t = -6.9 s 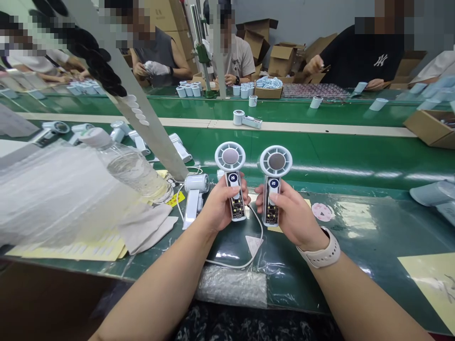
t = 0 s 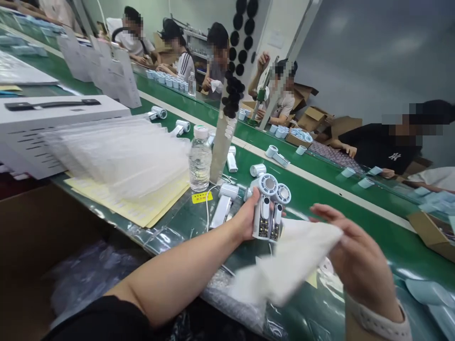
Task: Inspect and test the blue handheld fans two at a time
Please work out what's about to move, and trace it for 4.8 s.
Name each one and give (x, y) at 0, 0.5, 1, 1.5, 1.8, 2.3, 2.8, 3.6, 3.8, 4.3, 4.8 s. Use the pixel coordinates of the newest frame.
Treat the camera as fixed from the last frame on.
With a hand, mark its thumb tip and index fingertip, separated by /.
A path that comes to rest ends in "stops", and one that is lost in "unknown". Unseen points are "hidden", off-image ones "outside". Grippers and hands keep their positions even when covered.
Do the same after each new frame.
light blue handheld fan: (265, 204) (278, 212) (282, 216) (277, 209) (282, 214) (284, 218) (285, 221) (287, 220) (283, 210) (272, 202) (274, 200)
light blue handheld fan: (279, 207) (298, 212) (302, 214) (295, 216) (300, 216) (298, 221) (301, 221) (301, 211) (300, 222) (322, 224) (310, 222)
white wiping cloth: (291, 260) (284, 247) (284, 248) (314, 223) (293, 241) (295, 248) (295, 247) (293, 245) (294, 242) (296, 235) (296, 235)
left hand: (254, 186)/(270, 211) (272, 199)/(281, 225) (274, 201)/(282, 228) (270, 190)/(280, 220) (271, 199)/(283, 228) (275, 202)/(285, 231) (278, 206)/(284, 236) (283, 214)/(289, 218) (281, 203)/(285, 206) (267, 188)/(282, 203) (271, 199)/(280, 204)
right hand: (322, 229)/(323, 235) (290, 226)/(288, 232) (291, 227)/(292, 233) (328, 221)/(325, 225) (294, 224)/(296, 229) (294, 227)/(297, 227) (295, 225)/(299, 230) (300, 224)/(296, 209) (302, 231)/(289, 215) (324, 228)/(306, 220) (318, 218)/(297, 216)

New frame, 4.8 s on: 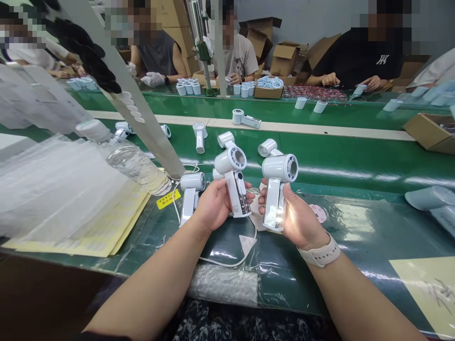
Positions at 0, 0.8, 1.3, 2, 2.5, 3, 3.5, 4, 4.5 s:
light blue handheld fan: (234, 178) (235, 193) (246, 186) (256, 189) (247, 209) (157, 192) (225, 197) (347, 177) (417, 212)
light blue handheld fan: (277, 188) (274, 198) (287, 192) (285, 193) (294, 201) (375, 275) (276, 186) (368, 184) outside
left hand: (231, 177)/(242, 180) (247, 210)/(254, 197) (242, 186)/(249, 181) (250, 193)/(250, 180) (255, 213)/(255, 189) (191, 198)/(207, 197) (214, 218)/(243, 180) (245, 195)/(242, 184) (238, 191)/(238, 184)
right hand: (283, 181)/(265, 185) (281, 188)/(267, 198) (293, 184)/(281, 184) (283, 186)/(277, 172) (269, 214)/(277, 181) (330, 216)/(322, 209) (258, 205)/(283, 164) (338, 197)/(351, 169) (342, 179)/(338, 175)

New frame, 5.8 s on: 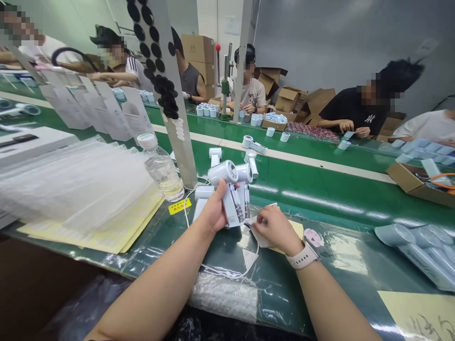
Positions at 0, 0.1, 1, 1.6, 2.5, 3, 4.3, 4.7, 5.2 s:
white wiping cloth: (266, 230) (266, 230) (266, 230) (266, 230) (266, 230) (272, 215) (270, 223) (263, 232) (263, 232)
light blue handheld fan: (227, 190) (223, 187) (221, 189) (220, 191) (217, 186) (236, 197) (243, 204) (250, 211) (250, 211)
light blue handheld fan: (243, 188) (238, 182) (237, 183) (235, 184) (232, 181) (251, 193) (259, 200) (268, 196) (268, 197)
white charging cable: (238, 278) (239, 275) (232, 293) (233, 297) (236, 292) (234, 284) stops
left hand: (223, 177)/(237, 188) (216, 173)/(231, 186) (204, 180)/(229, 193) (202, 179)/(227, 193) (200, 173)/(225, 184) (223, 184)/(243, 200) (227, 188)/(248, 210) (247, 200)/(263, 217) (248, 201)/(267, 217)
right hand: (255, 217)/(259, 224) (261, 223)/(262, 226) (233, 228)/(237, 236) (235, 226)/(235, 237) (240, 222)/(241, 236) (276, 207)/(274, 213) (277, 204)/(275, 211) (252, 218)/(260, 218) (253, 218)/(263, 218)

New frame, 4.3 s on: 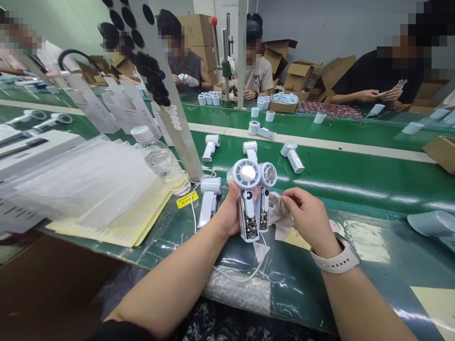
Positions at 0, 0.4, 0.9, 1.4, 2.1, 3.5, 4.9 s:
white wiping cloth: (280, 216) (272, 227) (272, 227) (278, 218) (273, 218) stops
light blue handheld fan: (247, 197) (256, 203) (256, 204) (253, 200) (241, 178) (251, 184) (254, 186)
light blue handheld fan: (265, 193) (276, 187) (277, 188) (271, 194) (291, 183) (289, 189) (293, 189)
left hand: (229, 181)/(255, 203) (252, 192)/(272, 209) (254, 193)/(277, 209) (239, 186)/(260, 207) (259, 199)/(253, 176) (261, 196)/(259, 188) (264, 205)/(261, 188)
right hand: (287, 195)/(286, 202) (259, 212)/(269, 211) (260, 212)/(272, 210) (286, 199)/(288, 199) (279, 199)/(282, 192) (283, 202)/(277, 191) (291, 188)/(288, 196)

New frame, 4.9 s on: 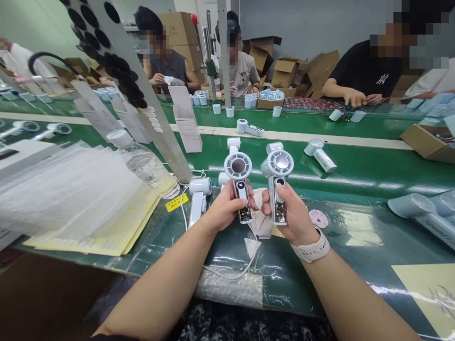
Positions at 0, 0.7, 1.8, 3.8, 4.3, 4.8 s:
white wiping cloth: (261, 216) (261, 216) (261, 216) (261, 216) (265, 205) (262, 203)
light blue handheld fan: (240, 184) (244, 184) (249, 187) (224, 186) (356, 198) (366, 204)
light blue handheld fan: (278, 184) (267, 184) (280, 184) (255, 197) (395, 200) (394, 205)
light blue handheld fan: (320, 154) (320, 154) (320, 154) (320, 154) (320, 154) (364, 141)
left hand: (251, 202)/(248, 185) (240, 184)/(242, 180) (247, 189)/(248, 182) (225, 193)/(231, 168) (254, 193)/(253, 185) unknown
right hand: (275, 183)/(274, 191) (279, 179)/(265, 184) (293, 176)/(285, 166) (223, 234)/(248, 166) (364, 216)/(374, 194) (349, 166)/(353, 161)

